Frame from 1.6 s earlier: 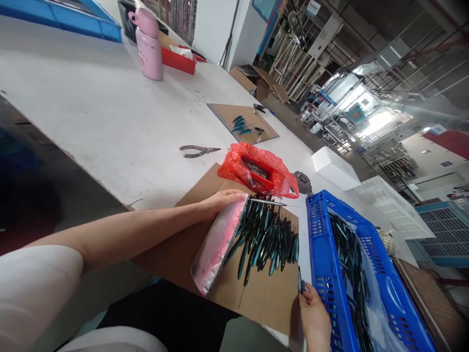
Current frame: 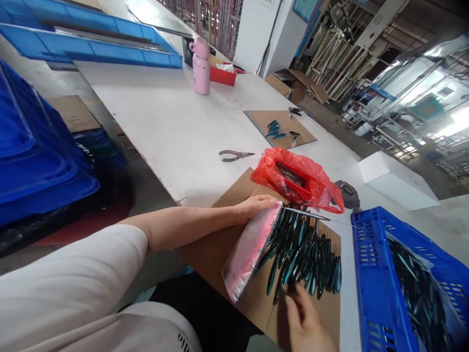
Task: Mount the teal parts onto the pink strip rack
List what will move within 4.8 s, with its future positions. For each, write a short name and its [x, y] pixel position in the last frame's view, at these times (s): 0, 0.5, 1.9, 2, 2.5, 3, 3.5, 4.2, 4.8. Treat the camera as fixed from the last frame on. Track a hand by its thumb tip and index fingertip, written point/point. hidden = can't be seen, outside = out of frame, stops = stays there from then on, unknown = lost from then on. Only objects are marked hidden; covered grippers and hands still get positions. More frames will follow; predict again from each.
slim teal part: hidden hidden [298, 237] [291, 235] [269, 225] [300, 233] stops
right hand: [301, 302]/[304, 291] [294, 305]/[277, 286] [299, 240]/[304, 234] [290, 237]/[296, 232] [261, 222]/[267, 218] [301, 232]/[300, 227] [297, 227]/[295, 223] stops

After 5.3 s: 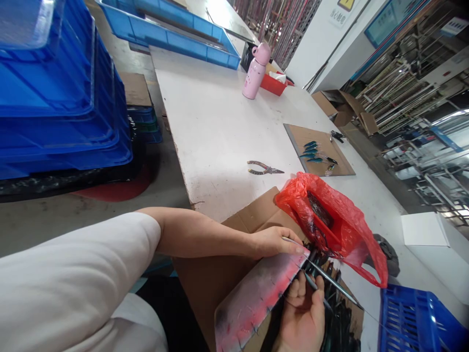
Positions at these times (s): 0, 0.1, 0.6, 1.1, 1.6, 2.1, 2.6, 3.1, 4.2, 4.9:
right hand: [320, 288]/[318, 278] [320, 288]/[318, 278] [321, 289]/[324, 279] [317, 284]/[316, 277] [317, 281]/[313, 275] stops

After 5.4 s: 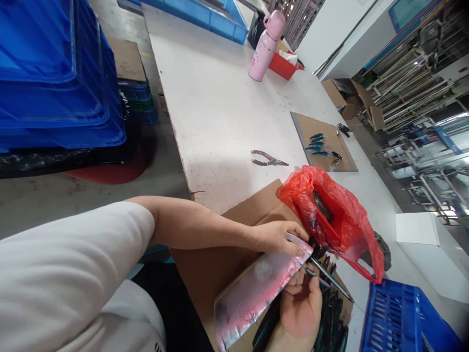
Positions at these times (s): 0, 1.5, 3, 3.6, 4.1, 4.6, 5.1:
slim teal part: [317, 278] [323, 289] [320, 280] [324, 283] stops
slim teal part: hidden hidden outside [308, 297] [308, 295] stops
right hand: [313, 275]/[312, 267] [316, 278]/[312, 269] [344, 332]/[330, 323] [301, 287]/[300, 280] [300, 282]/[299, 274] stops

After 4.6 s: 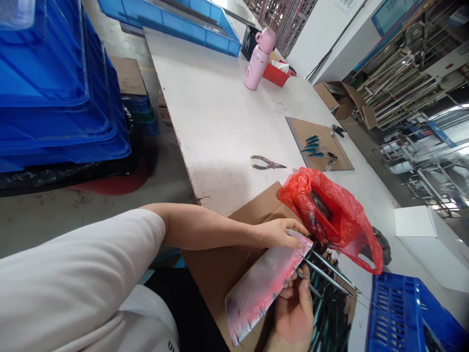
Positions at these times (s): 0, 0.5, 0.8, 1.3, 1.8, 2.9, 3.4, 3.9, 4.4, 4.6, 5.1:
slim teal part: hidden hidden hidden hidden hidden hidden hidden [338, 346] [309, 296] stops

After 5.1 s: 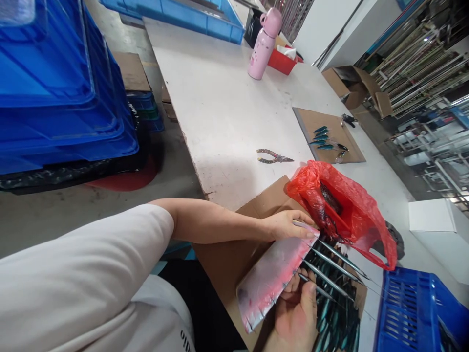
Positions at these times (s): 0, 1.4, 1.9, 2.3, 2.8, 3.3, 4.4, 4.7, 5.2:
pink strip rack: [276, 275] [273, 273] [272, 275] [275, 274] [276, 272] [277, 272] [263, 246] [257, 237] [260, 244]
slim teal part: [343, 258] [343, 256] [343, 257] [345, 258] [343, 255] [343, 255] [297, 187] [288, 173] [302, 180]
slim teal part: [335, 265] [336, 262] [336, 263] [337, 265] [335, 263] [334, 262] [291, 194] [283, 180] [296, 188]
slim teal part: [327, 280] [328, 277] [328, 277] [328, 279] [327, 277] [328, 277] [281, 205] [272, 191] [287, 202]
slim teal part: [317, 287] [317, 290] [319, 290] [321, 292] [321, 290] [320, 290] [271, 215] [261, 200] [276, 212]
slim teal part: hidden hidden [358, 335] [338, 324] [309, 309] [308, 307] [287, 289] [276, 278] [270, 271]
left hand: [316, 238]/[312, 227] [317, 236]/[313, 225] [317, 235]/[312, 225] [317, 237]/[314, 226] [316, 235]/[312, 224] [315, 235]/[313, 224] [304, 205]/[308, 223] [302, 209]/[304, 214] [304, 209]/[300, 220]
right hand: [310, 282]/[309, 277] [307, 287]/[304, 274] [352, 349]/[364, 350] unknown

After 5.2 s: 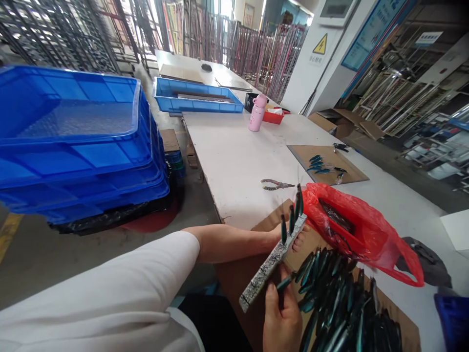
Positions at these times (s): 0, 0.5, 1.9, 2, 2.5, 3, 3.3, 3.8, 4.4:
pink strip rack: [273, 262] hidden [299, 289] stops
slim teal part: [300, 198] hidden [356, 255] stops
slim teal part: [297, 205] hidden [352, 263] stops
slim teal part: [292, 219] hidden [349, 281] stops
slim teal part: [284, 230] hidden [346, 298] stops
slim teal part: [284, 284] [334, 317] [342, 335] [342, 334] [340, 329] [339, 329] [338, 328] [339, 329] [348, 335]
right hand: [274, 285]/[280, 267] [310, 301]/[313, 294] [341, 328]/[339, 319] [338, 325]/[338, 318] [339, 321]/[334, 314] [337, 321]/[335, 314] [338, 324]/[335, 313] [339, 324]/[336, 314] [336, 321]/[345, 312]

